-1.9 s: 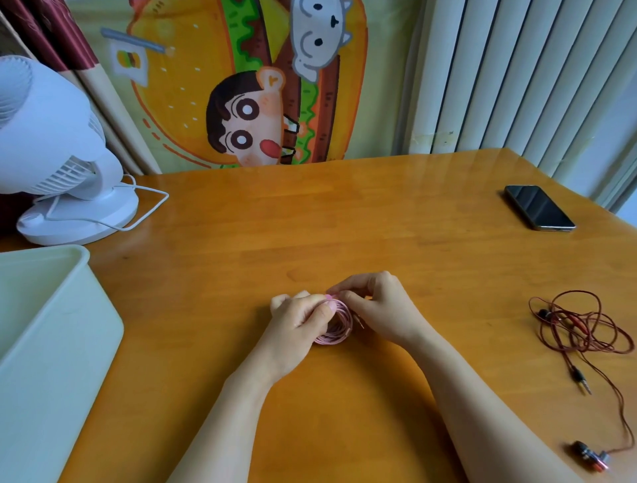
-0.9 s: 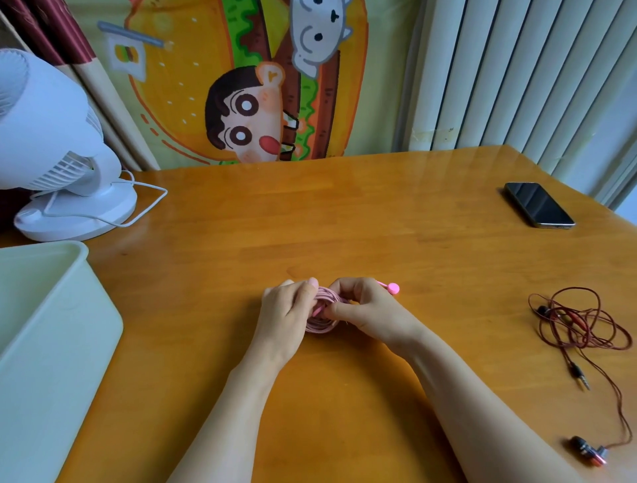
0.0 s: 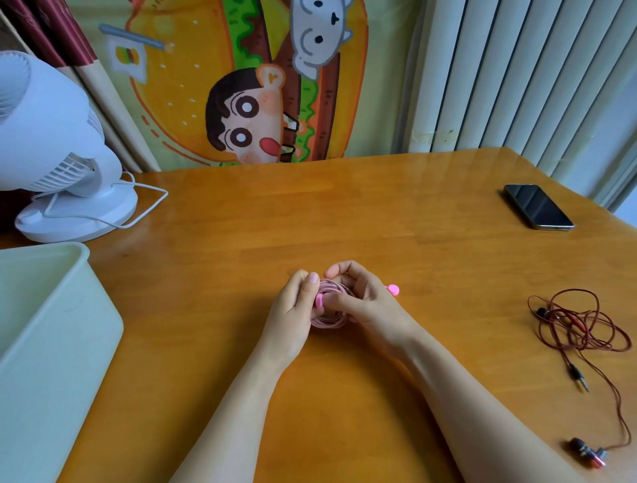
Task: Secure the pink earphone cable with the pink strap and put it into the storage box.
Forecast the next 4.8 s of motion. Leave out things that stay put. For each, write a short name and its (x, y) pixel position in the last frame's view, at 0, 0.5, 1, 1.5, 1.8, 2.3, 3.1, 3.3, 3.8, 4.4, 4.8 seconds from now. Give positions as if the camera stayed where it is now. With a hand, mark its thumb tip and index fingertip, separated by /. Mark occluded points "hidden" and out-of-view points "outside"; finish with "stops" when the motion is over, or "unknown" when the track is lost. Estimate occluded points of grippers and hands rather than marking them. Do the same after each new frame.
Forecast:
pink earphone cable: (330, 307) (329, 305) (333, 304) (333, 301) (333, 299) (330, 309) (325, 315) (321, 314) (316, 307) (325, 310) (327, 314)
pink strap: (320, 300) (316, 297) (319, 297) (323, 288) (310, 276) (321, 291) (304, 278) (316, 291) (312, 285) (323, 288) (329, 291)
left hand: (316, 272)/(327, 288) (311, 270)/(317, 292) (313, 268)/(322, 284) (341, 292)/(327, 282) (323, 272)/(319, 284) (314, 276)/(321, 290) (311, 275)/(309, 290) (306, 272)/(311, 286) (303, 271)/(308, 283) (313, 271)/(316, 284) (322, 277)/(316, 291)
right hand: (324, 299)/(326, 279) (321, 298)/(320, 284) (330, 289)/(318, 277) (334, 282)/(323, 269) (329, 281)/(322, 269) (362, 291)/(331, 288) (314, 293)/(316, 289) (319, 296)/(317, 288) (318, 298)/(319, 293) (316, 302)/(325, 293) (324, 298)/(325, 300)

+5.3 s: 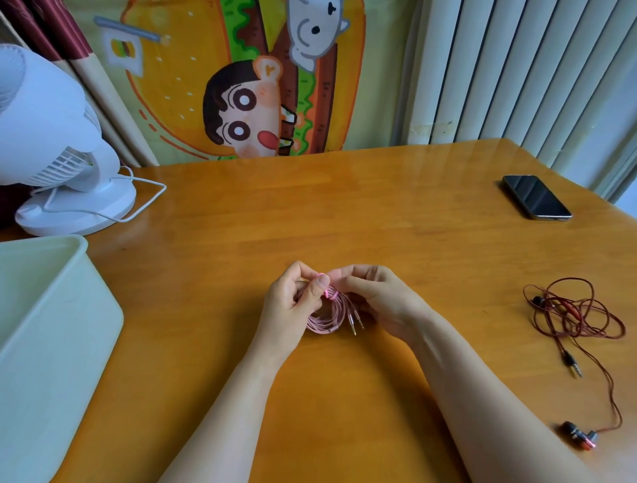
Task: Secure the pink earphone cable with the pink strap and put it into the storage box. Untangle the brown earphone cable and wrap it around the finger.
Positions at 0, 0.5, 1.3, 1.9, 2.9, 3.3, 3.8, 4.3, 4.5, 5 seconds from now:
pink earphone cable: (328, 311) (341, 311) (332, 305) (334, 306) (333, 296) (322, 297) (296, 323) outside outside outside
pink strap: (329, 291) (348, 283) (326, 273) (332, 274) (336, 266) (333, 273) (302, 313) outside outside hidden
left hand: (327, 274)/(319, 289) (341, 278)/(331, 296) (333, 273)/(325, 286) (336, 276)/(324, 290) (335, 279)/(332, 273) (325, 280)/(327, 287) (290, 328)/(294, 352) outside outside (188, 328)/(205, 323)
right hand: (333, 283)/(324, 283) (355, 257)/(355, 252) (334, 269)/(324, 273) (333, 278)/(338, 267) (339, 265)/(358, 262) (336, 267)/(343, 265) (306, 293)/(316, 289) outside outside (258, 361)/(245, 358)

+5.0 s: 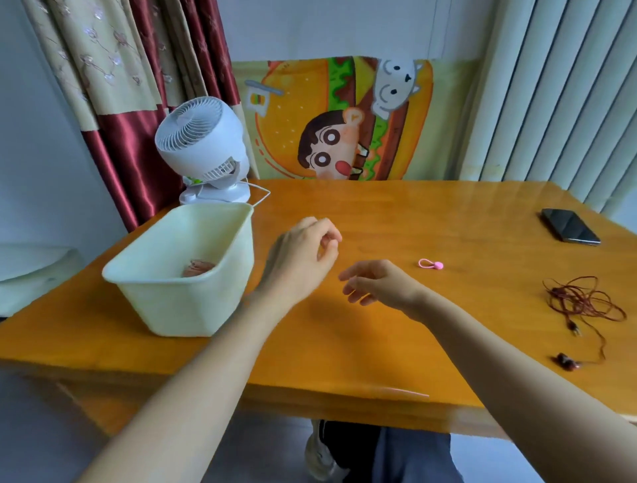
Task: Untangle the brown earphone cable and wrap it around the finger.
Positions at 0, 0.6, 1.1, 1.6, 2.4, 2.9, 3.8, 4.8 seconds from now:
pink strap: (432, 265) (438, 266) (416, 246) (417, 256) stops
brown earphone cable: (580, 302) (580, 302) (580, 302) (580, 302) (508, 282) (467, 278) (432, 267) (441, 302)
left hand: (333, 237)/(339, 239) (437, 263)/(440, 258) (437, 262)/(424, 233) (531, 326)/(529, 321) (503, 268)/(495, 260) (413, 237)/(423, 247) (365, 221)/(364, 242) (433, 244)/(430, 265)
right hand: (351, 282)/(341, 282) (456, 275)/(449, 267) (476, 274)/(465, 269) (543, 343)/(540, 336) (514, 246)/(498, 255) (507, 271)/(500, 262) (529, 238)/(514, 237) (457, 241)/(445, 220)

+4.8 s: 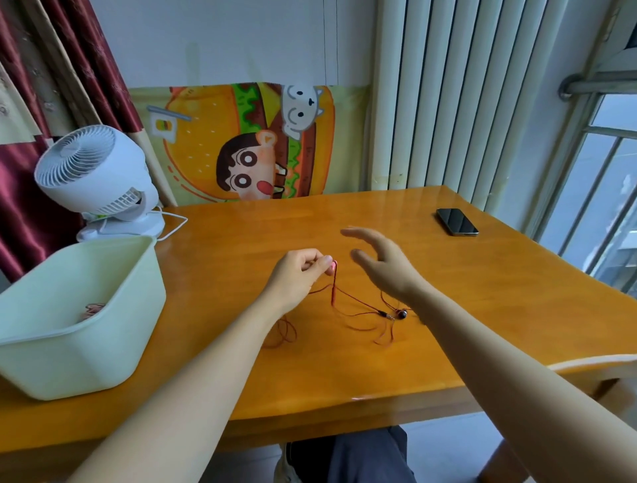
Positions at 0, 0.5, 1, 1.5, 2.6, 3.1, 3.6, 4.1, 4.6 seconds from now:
brown earphone cable: (343, 307) (362, 290) (339, 296) (358, 293) (353, 318) (355, 301) (367, 298) (368, 298) (391, 292)
left hand: (330, 255)/(330, 274) (306, 268)/(303, 290) (316, 269)/(318, 290) (293, 278)/(300, 292) (338, 267)/(344, 284) (323, 269)/(325, 290) (288, 270)/(289, 293) (292, 265)/(292, 290) (294, 260)/(304, 284)
right hand: (352, 248)/(341, 231) (409, 248)/(395, 248) (331, 263)/(332, 279) (387, 242)/(378, 248) (350, 255)/(344, 258) (346, 256)/(336, 238) (376, 269)/(366, 267) (365, 243)/(359, 252) (323, 254)/(318, 268)

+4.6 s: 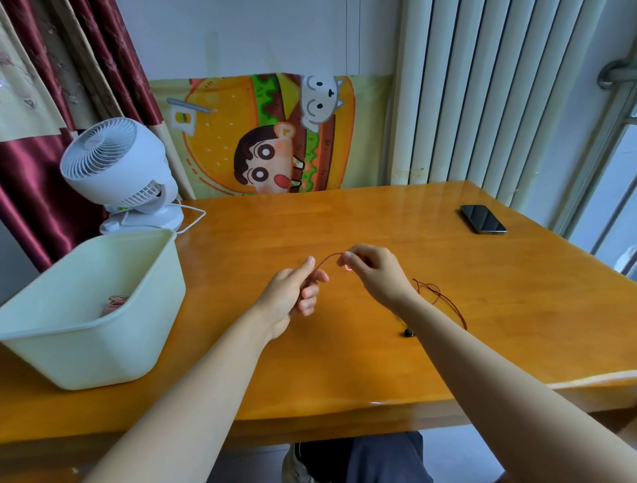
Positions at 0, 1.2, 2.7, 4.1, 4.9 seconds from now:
brown earphone cable: (418, 294) (410, 296) (362, 333) (356, 310) (342, 282)
left hand: (315, 258)/(325, 282) (320, 271)/(331, 283) (335, 271)/(347, 293) (303, 274)/(315, 289) (329, 266)/(335, 289)
right hand: (345, 251)/(340, 265) (329, 295)/(330, 311) (351, 263)/(349, 279) (352, 296)/(359, 317) (372, 253)/(366, 236)

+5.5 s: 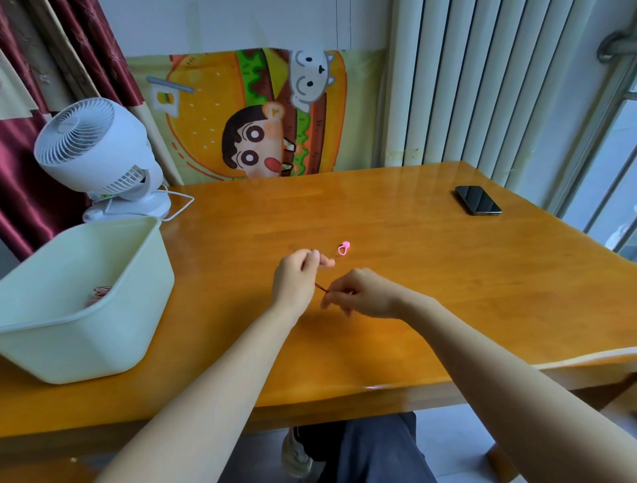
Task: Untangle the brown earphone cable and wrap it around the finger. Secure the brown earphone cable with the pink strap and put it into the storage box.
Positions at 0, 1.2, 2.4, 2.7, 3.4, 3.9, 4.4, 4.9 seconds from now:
brown earphone cable: (320, 286) (340, 281) (332, 281) (335, 293) (329, 280) (308, 249) (309, 239) (322, 243)
left hand: (312, 250)/(328, 264) (324, 250)/(334, 273) (322, 247)/(335, 264) (333, 261)/(334, 287) (327, 253)/(335, 284) (307, 233)/(311, 251) (302, 238)/(312, 249) (330, 229)/(332, 250)
right hand: (328, 293)/(325, 307) (335, 268)/(327, 279) (333, 262)/(338, 281) (331, 269)/(338, 285) (337, 268)/(326, 279) (347, 241)/(342, 238) (346, 238)/(345, 231) (341, 243)/(335, 237)

